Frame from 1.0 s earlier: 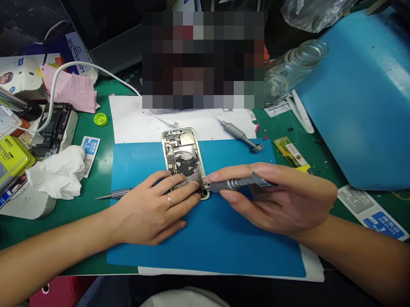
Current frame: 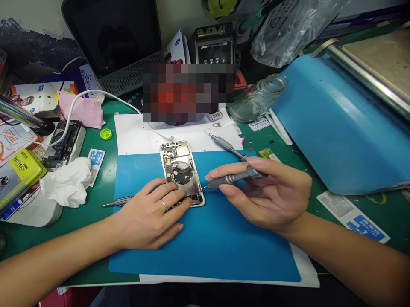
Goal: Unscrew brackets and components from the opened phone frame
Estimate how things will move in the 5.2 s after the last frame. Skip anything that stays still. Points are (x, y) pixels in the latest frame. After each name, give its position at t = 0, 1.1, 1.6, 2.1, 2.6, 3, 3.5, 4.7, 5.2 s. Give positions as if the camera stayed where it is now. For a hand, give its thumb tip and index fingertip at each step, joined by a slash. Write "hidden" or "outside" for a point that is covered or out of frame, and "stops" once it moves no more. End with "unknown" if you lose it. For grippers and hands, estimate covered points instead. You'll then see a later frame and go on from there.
gray precision screwdriver with silver rings: (232, 178) (229, 187) (233, 185) (214, 199) (213, 195) (209, 198) (206, 205) stops
left hand: (183, 225)/(193, 201) (181, 225)/(185, 205) (182, 224)/(186, 205) (182, 221)/(187, 201) (182, 222)/(186, 203) (182, 221)/(186, 202) (182, 221)/(186, 203) (182, 220)/(187, 197) (182, 220)/(187, 197)
right hand: (217, 184)/(251, 159) (213, 190)/(263, 177) (216, 188)/(265, 170) (206, 199)/(221, 187) (207, 198)/(222, 182) (203, 200)/(215, 184) (202, 207)/(216, 201) (203, 205)/(204, 199) (197, 206)/(202, 199)

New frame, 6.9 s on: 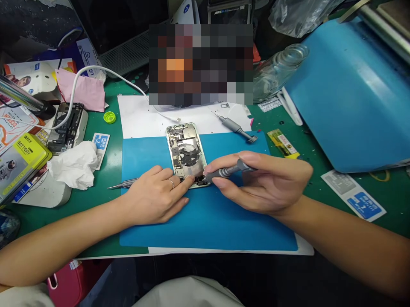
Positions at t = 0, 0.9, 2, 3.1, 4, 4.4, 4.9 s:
gray precision screwdriver with silver rings: (224, 171) (217, 171) (225, 168) (214, 175) (226, 167) (267, 160) (213, 179)
right hand: (213, 176)/(239, 153) (211, 178)/(233, 154) (215, 173)/(235, 151) (211, 182)/(223, 163) (215, 173)/(235, 148) (239, 167)/(277, 140) (206, 184)/(202, 179)

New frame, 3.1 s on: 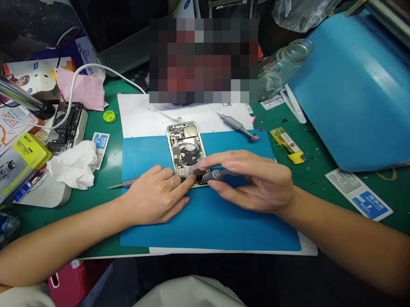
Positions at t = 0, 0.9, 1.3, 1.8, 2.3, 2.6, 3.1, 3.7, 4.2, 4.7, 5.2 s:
gray precision screwdriver with silver rings: (215, 175) (228, 166) (271, 159) (214, 178) (210, 177) (208, 176) (202, 175) (203, 177) (204, 178) (235, 144) (248, 167)
small black phone component: (201, 179) (201, 179) (201, 179) (201, 179) (201, 179) (201, 179) (201, 179) (196, 181) (196, 180) (219, 148) (217, 147)
left hand: (190, 199)/(195, 177) (189, 198)/(195, 177) (189, 199)/(195, 178) (189, 199)/(195, 177) (189, 200)/(193, 178) (187, 200)/(191, 177) (185, 201)/(187, 178) (187, 205)/(189, 185) (188, 205)/(189, 188) (190, 205)/(187, 194) (190, 204)/(188, 193)
right hand: (212, 181)/(225, 163) (216, 172)/(238, 147) (242, 166)/(283, 138) (207, 184)/(203, 178) unknown

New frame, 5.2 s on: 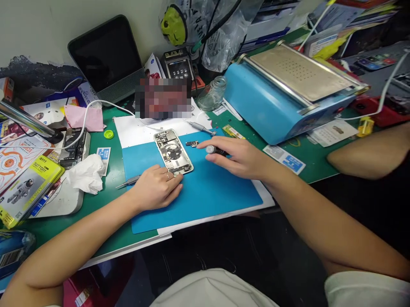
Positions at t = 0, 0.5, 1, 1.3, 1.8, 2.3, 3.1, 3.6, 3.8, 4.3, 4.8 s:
gray precision screwdriver with silver rings: (211, 149) (244, 185) (242, 180) (236, 185) (157, 155) (131, 167) (132, 159) stops
dark gray fluted precision screwdriver: (130, 182) (130, 182) (130, 182) (130, 182) (130, 182) (130, 182) (130, 182) (130, 182) (140, 179) (197, 183) (185, 190)
left hand: (183, 186)/(181, 181) (183, 184)/(182, 180) (184, 187)/(183, 184) (186, 197)/(182, 195) (188, 210)/(174, 206) (188, 209)/(175, 206) (188, 206)/(175, 203) (190, 215)/(178, 210) (193, 215)/(181, 210) (191, 200)/(191, 181) (185, 194)/(176, 196)
right hand: (207, 157)/(196, 149) (253, 176)/(216, 186) (214, 176)/(215, 174) (211, 182)/(209, 182) (169, 162)/(145, 147) (133, 162)/(109, 166) (142, 161)/(120, 164) (150, 175)/(154, 177) (150, 175)/(153, 175) (201, 180)/(201, 183) (184, 190)/(173, 189)

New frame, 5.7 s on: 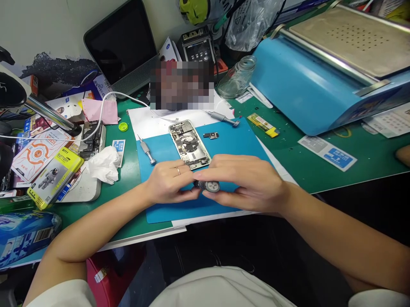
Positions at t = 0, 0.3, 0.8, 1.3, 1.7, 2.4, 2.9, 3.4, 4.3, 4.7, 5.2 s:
dark gray fluted precision screwdriver: (208, 185) (203, 184) (249, 144) (242, 131) stops
gray precision screwdriver with dark cap: (222, 118) (222, 118) (222, 118) (222, 118) (223, 114) (210, 165) (203, 173) (206, 178) (206, 144) stops
left hand: (203, 185)/(192, 186) (204, 192)/(192, 190) (199, 177)/(203, 169) (199, 177)/(200, 177) (199, 178)/(201, 178) (203, 180)/(206, 169) (199, 178)/(195, 176) (200, 179)/(195, 177) (202, 185)/(202, 173) (203, 182)/(197, 166) (203, 184)/(197, 168)
right hand: (205, 190)/(191, 181) (200, 193)/(192, 187) (261, 150)/(240, 148) (249, 133)/(237, 126) (228, 115)/(228, 116) (204, 169)/(195, 166) (202, 175)/(194, 174) (202, 182)/(197, 175) (204, 153)/(201, 131) stops

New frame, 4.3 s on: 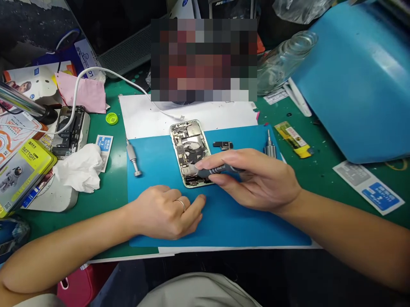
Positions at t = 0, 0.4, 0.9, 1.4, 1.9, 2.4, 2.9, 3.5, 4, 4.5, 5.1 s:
gray precision screwdriver with dark cap: (217, 170) (211, 172) (211, 171) (208, 172) (206, 179) (205, 178) (202, 175) (201, 176) (203, 173) (205, 169) (204, 169)
left hand: (200, 213)/(203, 197) (201, 208)/(197, 185) (200, 209)/(196, 185) (201, 211)/(195, 184) (201, 210)/(195, 186) (201, 209)/(195, 185) (196, 201)/(185, 175) (195, 200)/(184, 175) (195, 200)/(186, 174) stops
right hand: (209, 175)/(216, 157) (206, 178)/(213, 161) (206, 176)/(215, 160) (203, 176)/(209, 162) (204, 182)/(208, 174) (203, 178)/(204, 173) (202, 178)/(200, 169) (204, 182)/(201, 174) (201, 178)/(203, 166) (203, 174)/(205, 156) (201, 174)/(206, 158)

